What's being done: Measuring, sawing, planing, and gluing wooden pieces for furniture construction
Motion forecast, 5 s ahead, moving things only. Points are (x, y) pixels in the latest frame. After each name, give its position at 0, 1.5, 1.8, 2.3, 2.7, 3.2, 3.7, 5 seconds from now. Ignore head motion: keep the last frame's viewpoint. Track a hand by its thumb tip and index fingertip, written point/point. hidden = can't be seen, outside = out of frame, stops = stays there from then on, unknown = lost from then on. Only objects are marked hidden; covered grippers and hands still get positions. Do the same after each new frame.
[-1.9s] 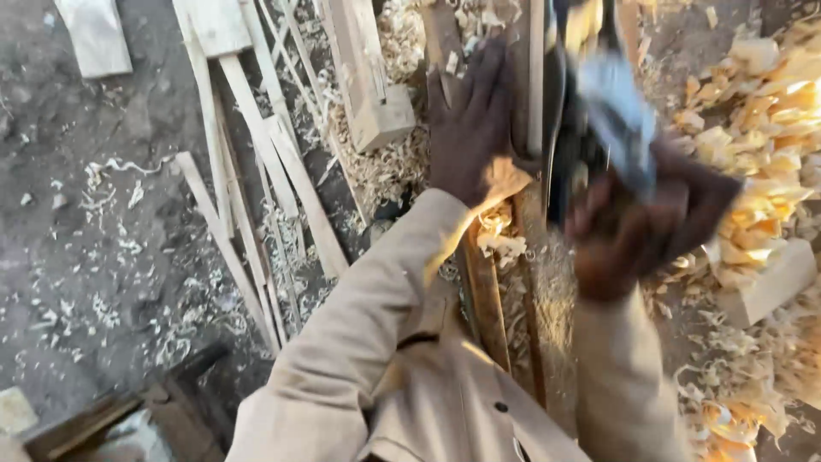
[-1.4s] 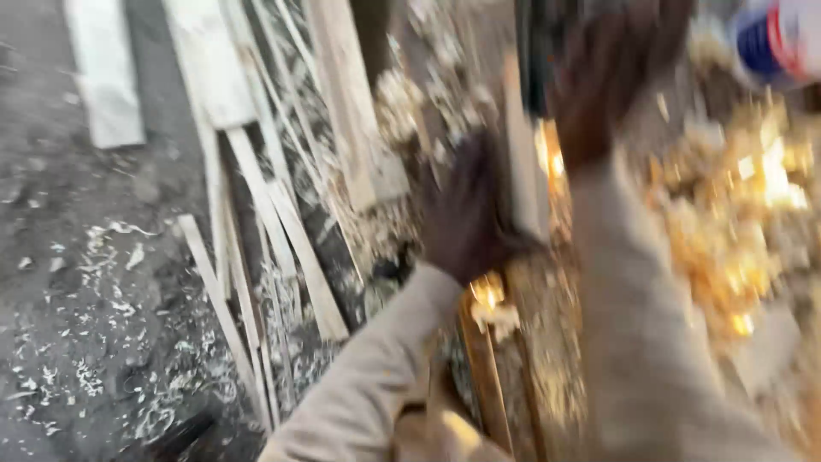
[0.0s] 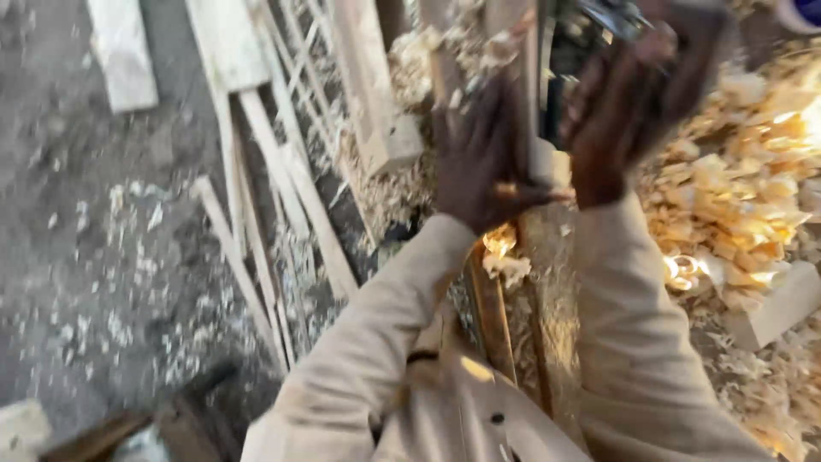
metal hand plane: (593, 32) (593, 89) (688, 265) (677, 343) (677, 343) (677, 343) hidden hidden
small pale wooden block: (536, 109) (521, 98) (554, 208) outside outside outside outside hidden
left hand: (544, 190)/(502, 90) (515, 161)/(512, 105) (518, 260)/(527, 224) outside outside outside outside outside
right hand: (640, 66)/(632, 68) (616, 117)/(609, 91) (642, 342)/(667, 311) outside outside outside outside outside

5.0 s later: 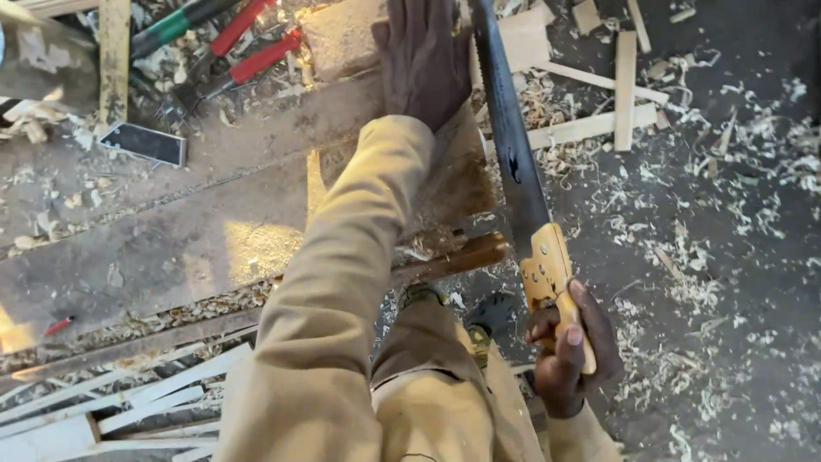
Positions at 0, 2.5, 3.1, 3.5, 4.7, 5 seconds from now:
hand saw with yellow wooden handle: (520, 186) (486, 209) (451, 193) (418, 108) (473, 213) (394, 95)
left hand: (466, 28)/outside (447, 38)/(440, 32) (434, 40)/(434, 56) unknown
right hand: (573, 323)/(569, 283) (556, 317)/(545, 287) (536, 298)/(529, 262) (514, 178)/(509, 136) (537, 326)/(536, 293) (510, 204)/(506, 155)

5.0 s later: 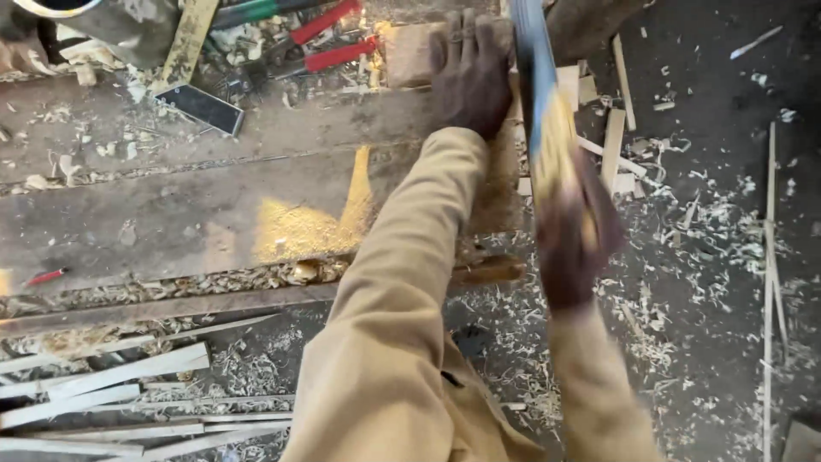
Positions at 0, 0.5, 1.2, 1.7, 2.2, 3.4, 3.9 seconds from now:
hand saw with yellow wooden handle: (543, 90) (551, 28) (556, 161) (560, 52) (559, 0) (572, 203) (571, 249)
left hand: (515, 44)/(493, 14) (522, 36)/(504, 18) (524, 41)/(504, 18) (524, 39)/(505, 7) (523, 42)/(504, 12) (523, 60)/(501, 34) (524, 54)/(505, 35)
right hand: (590, 208)/(584, 169) (585, 148)/(578, 112) (582, 291)/(611, 276) (583, 198)/(610, 172) (589, 81)/(581, 56) (519, 127)/(508, 96) (625, 349)/(596, 335)

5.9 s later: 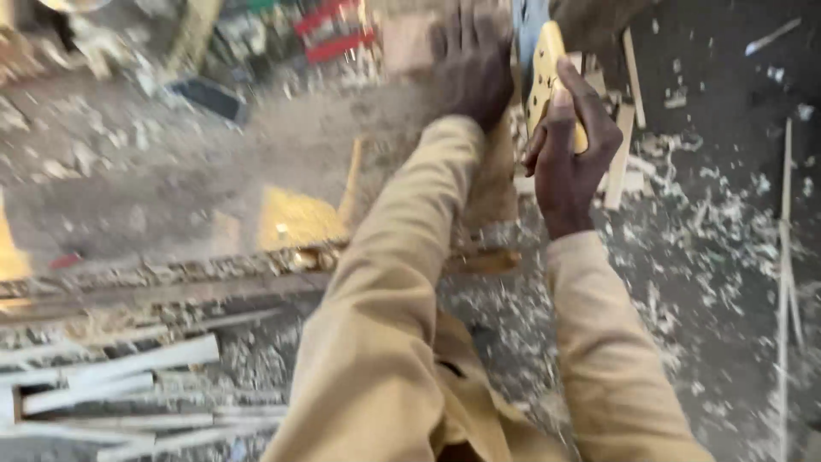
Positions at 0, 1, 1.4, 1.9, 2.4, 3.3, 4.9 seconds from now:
hand saw with yellow wooden handle: (536, 45) (545, 201) (540, 190) (550, 128) (547, 76) (557, 227) (559, 164)
left hand: (509, 24)/outside (506, 33)/(492, 17) (498, 30)/(474, 2) (509, 20)/outside (517, 20)/outside (512, 28)/outside (517, 27)/(489, 5)
right hand: (583, 119)/(564, 92) (574, 329)/(571, 295) (581, 341)/(567, 307) (575, 277)/(574, 251) (585, 197)/(575, 167) (596, 335)/(568, 321) (593, 303)/(552, 284)

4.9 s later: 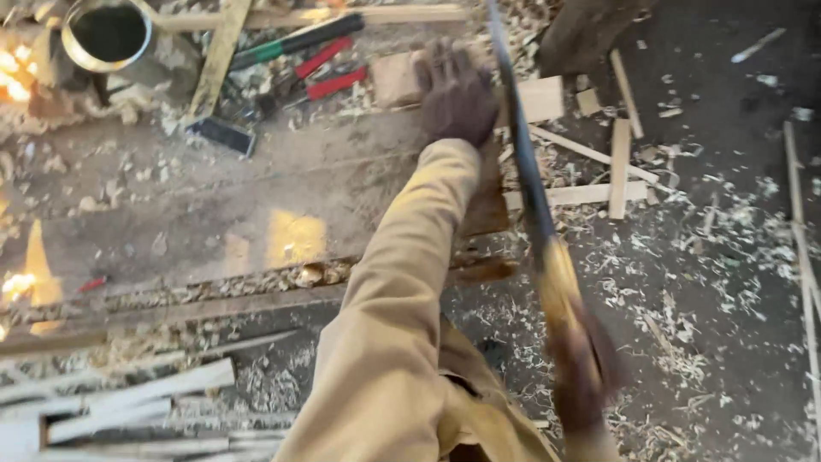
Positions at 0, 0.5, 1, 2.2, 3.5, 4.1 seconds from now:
small pale wooden block: hidden hidden hidden (453, 117) (163, 238) (127, 233)
hand saw with yellow wooden handle: (529, 173) (536, 95) (527, 71) (434, 78) (111, 250) (111, 250)
left hand: (486, 62)/(461, 46) (494, 61)/(471, 46) (499, 61)/(485, 35) (486, 133)/(482, 104) (145, 228)/(139, 216) (64, 191)/(87, 188)
right hand: (578, 302)/(540, 287) (563, 226)/(554, 196) (571, 188)/(561, 161) (525, 193)/(522, 157) (139, 166)/(141, 161) (116, 240)/(153, 203)

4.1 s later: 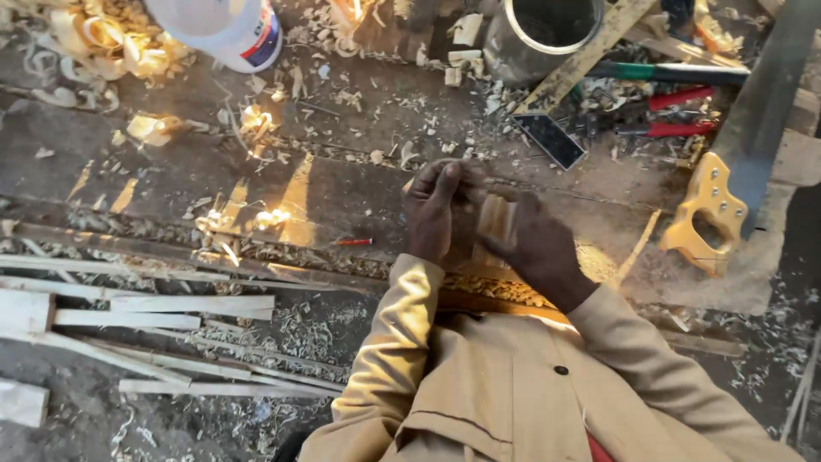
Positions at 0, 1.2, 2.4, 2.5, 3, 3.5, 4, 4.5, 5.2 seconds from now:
small pale wooden block: (495, 231) (491, 231) (495, 244) stops
hammer with green and black handle: (661, 73) hidden (539, 281) (540, 282) (533, 283) (534, 282) (536, 286) (543, 290) (546, 287)
left hand: (453, 168)/(465, 169) (476, 230)/(483, 230) (481, 237)/(486, 231) (484, 237)/(488, 232) (480, 235)/(491, 228) (480, 234)/(492, 227) (477, 239)/(493, 230) (479, 247)/(493, 236) (480, 252)/(496, 232)
right hand: (473, 231)/(512, 202) (734, 172)/(725, 198) (538, 342)/(530, 349) (541, 343)/(532, 350) (534, 338)/(528, 343) (537, 338)/(531, 342) (540, 338)/(532, 341) (544, 346)/(541, 351) (551, 339)/(548, 347)

